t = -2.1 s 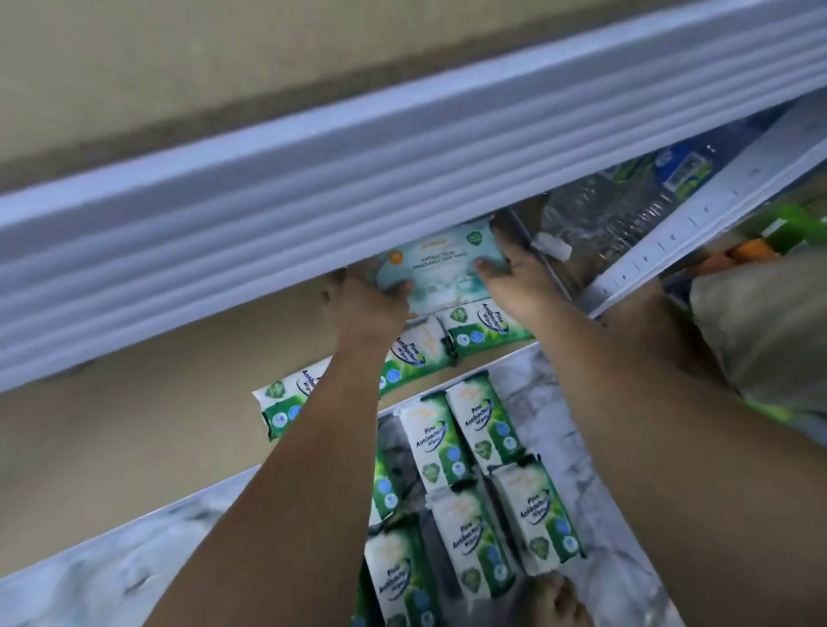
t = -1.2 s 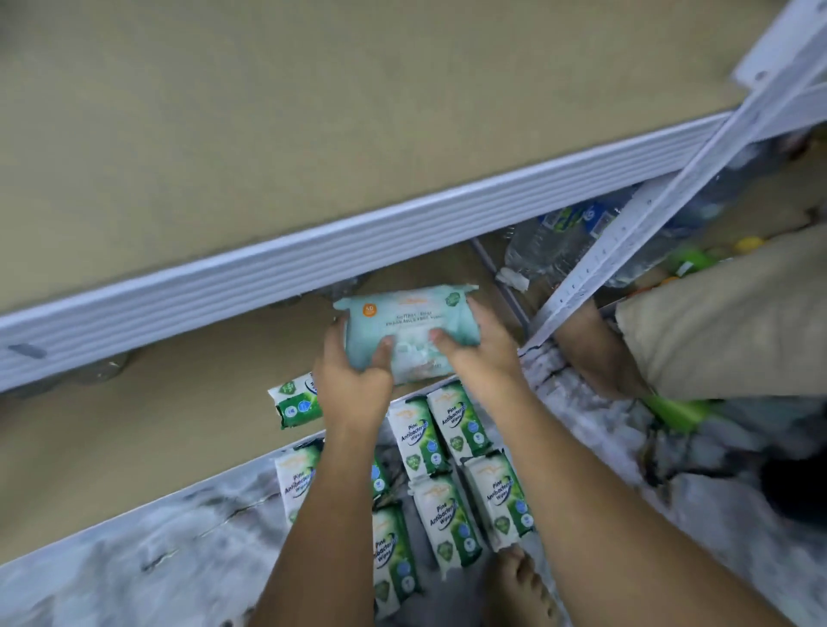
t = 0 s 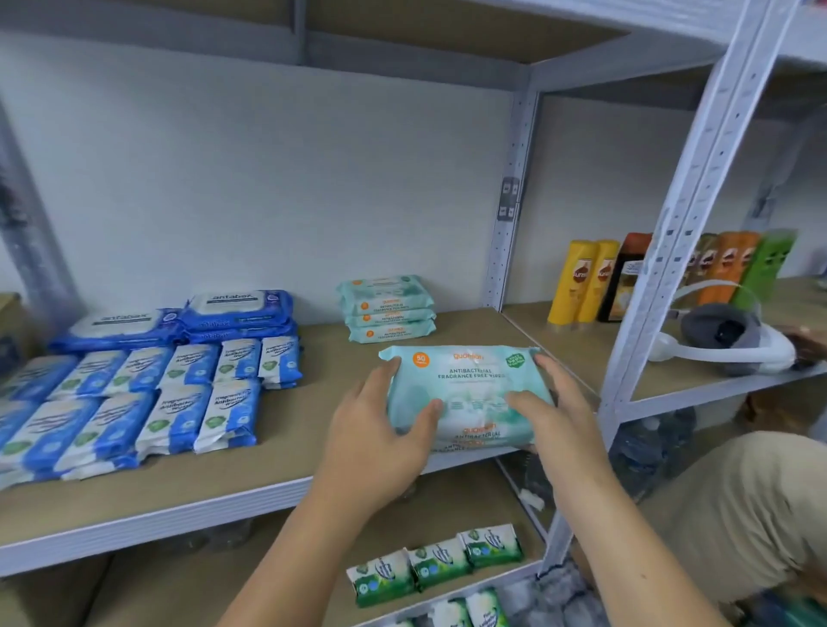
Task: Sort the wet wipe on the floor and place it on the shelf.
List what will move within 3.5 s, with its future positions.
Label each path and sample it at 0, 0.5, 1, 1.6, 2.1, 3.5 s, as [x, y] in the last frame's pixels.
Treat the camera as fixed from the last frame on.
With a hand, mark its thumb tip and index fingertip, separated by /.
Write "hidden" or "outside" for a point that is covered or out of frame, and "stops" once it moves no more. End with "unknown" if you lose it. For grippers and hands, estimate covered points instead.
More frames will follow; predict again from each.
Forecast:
stack of teal wet wipe packs: [465, 393] [428, 396] [424, 401] [484, 360] [482, 322] [467, 302]
left hand: [436, 398]/[399, 355] [403, 396]/[376, 378] [391, 436]/[404, 392] [457, 385]/[468, 354] [465, 340]/[469, 315] [432, 337]/[427, 315]
right hand: [510, 395]/[524, 352] [464, 403]/[477, 368] [454, 453]/[443, 401] [513, 406]/[503, 368] [507, 349]/[498, 321] [490, 352]/[478, 337]

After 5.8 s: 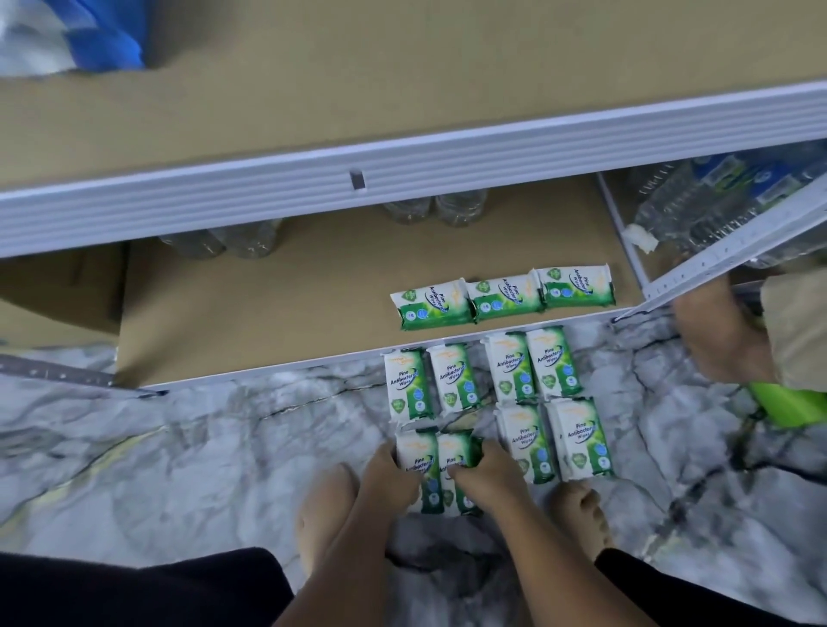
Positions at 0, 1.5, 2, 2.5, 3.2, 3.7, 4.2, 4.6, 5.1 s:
green and white wipe packs: [417, 468] outside [484, 19] [483, 22] [479, 5] outside outside outside outside
green and white wipe packs: [457, 471] outside [604, 18] [602, 24] outside outside outside outside outside
left hand: [420, 479]/[413, 456] outside outside outside [456, 100]/outside outside outside outside outside
right hand: [457, 463]/[476, 451] outside outside outside [687, 104]/outside [596, 8]/outside outside outside outside

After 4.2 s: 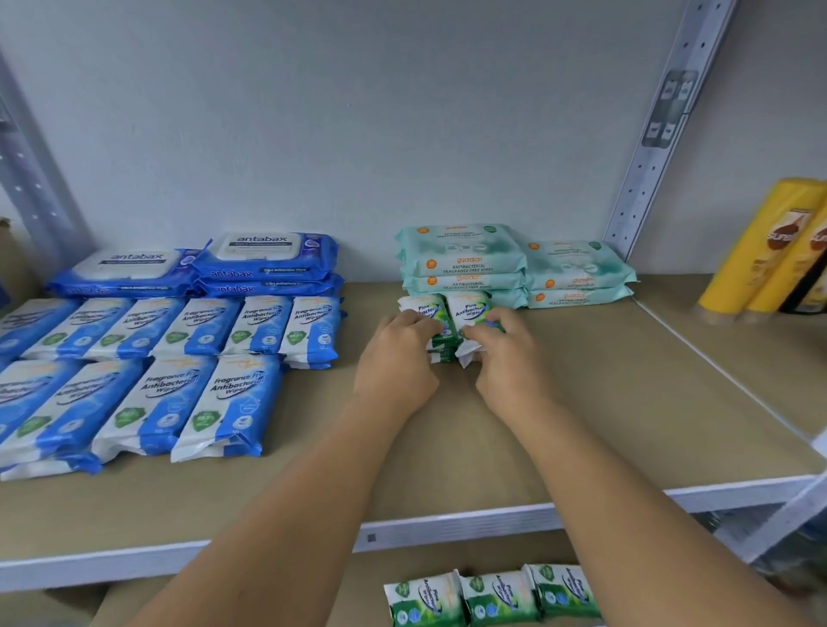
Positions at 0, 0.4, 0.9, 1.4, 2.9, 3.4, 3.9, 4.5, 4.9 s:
green and white wipe packs: outside outside outside outside outside outside outside [459, 464] [444, 448]
green and white wipe packs: outside outside outside outside outside outside outside [561, 487] [531, 458]
left hand: [417, 363]/[438, 325] [413, 358]/[435, 321] [409, 378]/[425, 322] [397, 517]/[438, 476] outside outside outside [477, 490]/[458, 458] [445, 444]/[431, 475]
right hand: [488, 365]/[464, 339] [489, 359]/[464, 327] [502, 377]/[491, 326] [577, 552]/[551, 510] outside outside outside [554, 477]/[573, 463] [537, 446]/[538, 438]

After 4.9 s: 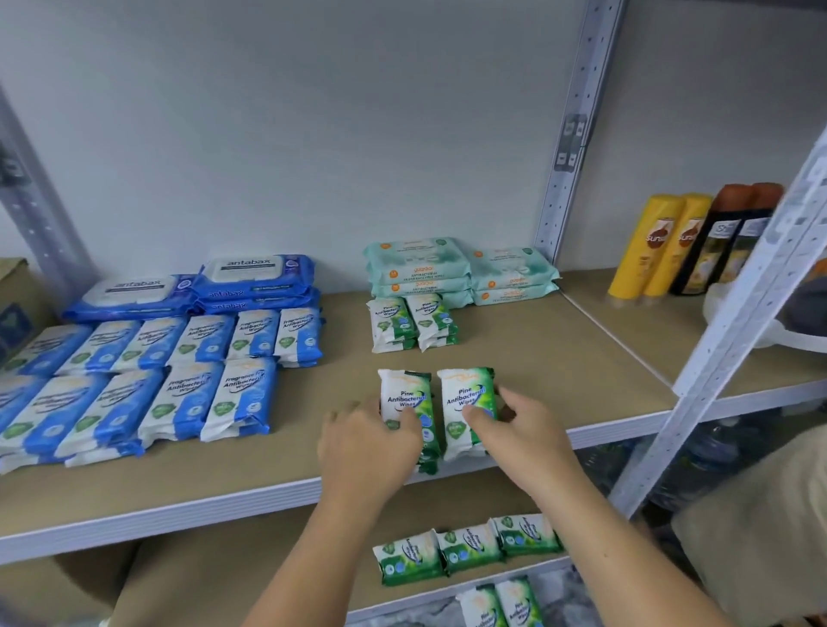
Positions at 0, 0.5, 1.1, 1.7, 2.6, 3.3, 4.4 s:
green and white wipe packs: [408, 414] [401, 417] [406, 418] [501, 394] [482, 322] [470, 317] [472, 322]
green and white wipe packs: [468, 411] [470, 413] [468, 413] [558, 394] [538, 348] [500, 314] [508, 316]
left hand: [406, 406]/[399, 430] [415, 459]/[416, 408] [410, 460]/[423, 413] [486, 432]/[507, 399] [488, 345]/[488, 321] [475, 339]/[476, 313] [518, 543]/[553, 525]
right hand: [471, 402]/[474, 398] [454, 434]/[453, 414] [474, 451]/[452, 416] [552, 434]/[535, 398] [545, 377]/[527, 352] [518, 345]/[495, 316] [601, 555]/[590, 511]

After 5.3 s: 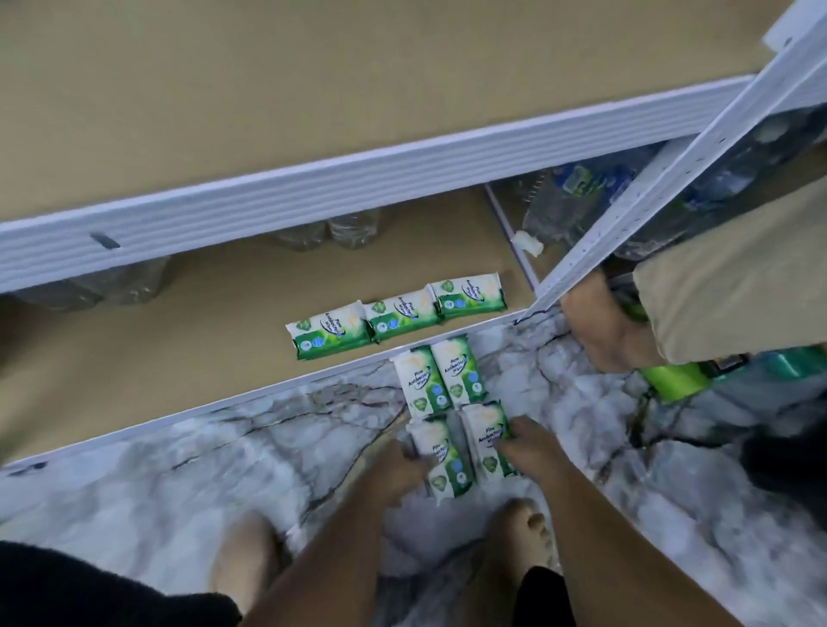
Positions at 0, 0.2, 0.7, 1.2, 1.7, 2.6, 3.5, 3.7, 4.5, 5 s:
green and white wipe packs: [441, 456] [440, 456] [436, 485] [391, 495] hidden outside outside outside outside outside
green and white wipe packs: [488, 440] [487, 437] [470, 464] [460, 510] hidden outside outside outside outside outside
left hand: [437, 456]/[424, 463] [435, 464]/[428, 454] [433, 495]/[415, 471] [398, 469]/[386, 438] [159, 309]/[97, 184] outside/[214, 16] [290, 139]/[306, 19] [253, 110]/[281, 7] [326, 127]/outside [596, 14]/outside
right hand: [499, 443]/[504, 435] [490, 439]/[496, 433] [468, 471]/[487, 458] [455, 479]/[467, 455] [352, 268]/[397, 308] outside [427, 90]/[395, 52] [436, 89]/[402, 49] [490, 102]/[451, 8] [655, 46]/outside

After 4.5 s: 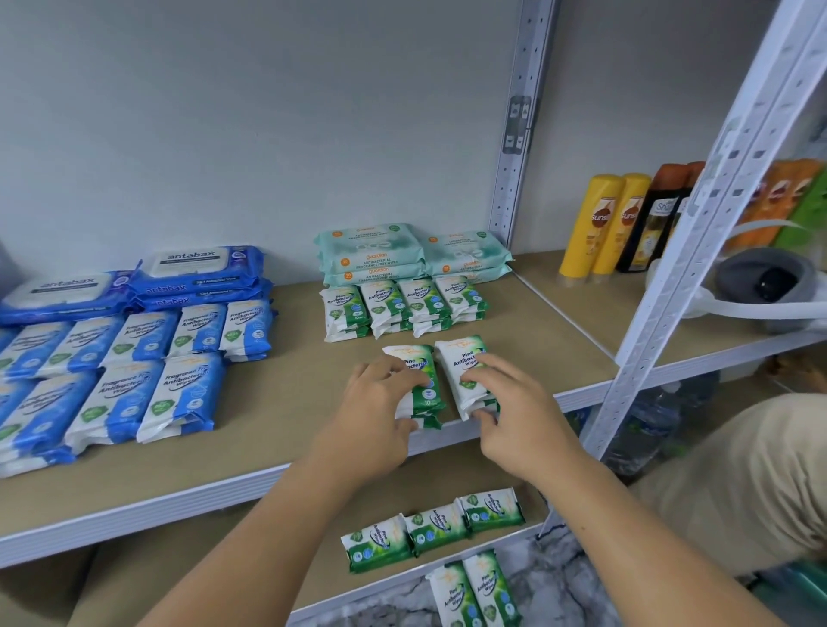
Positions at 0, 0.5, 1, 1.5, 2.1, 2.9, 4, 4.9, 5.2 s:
green and white wipe packs: [415, 383] [522, 333] [488, 294] [478, 285] [487, 292] stops
green and white wipe packs: [467, 375] [562, 328] [518, 293] [509, 284] [520, 288] stops
green and white wipe packs: [455, 596] [455, 596] [455, 596] [455, 596] [455, 596] [455, 596] [457, 603] outside [379, 544]
green and white wipe packs: [491, 588] [491, 588] [491, 588] [491, 588] [491, 588] [491, 588] [492, 598] [489, 619] [469, 515]
left hand: [413, 420]/[426, 376] [526, 361]/[533, 326] [495, 321]/[498, 299] [484, 308]/[492, 282] [479, 344]/[489, 319] [426, 564]/[432, 560] [461, 601]/[457, 614] outside/[401, 626] [385, 554]/[377, 538]
right hand: [482, 408]/[462, 377] [560, 369]/[556, 331] [532, 324]/[518, 296] [524, 316]/[508, 290] [545, 356]/[541, 320] [557, 596]/[540, 583] [489, 603]/[492, 610] outside [459, 538]/[480, 539]

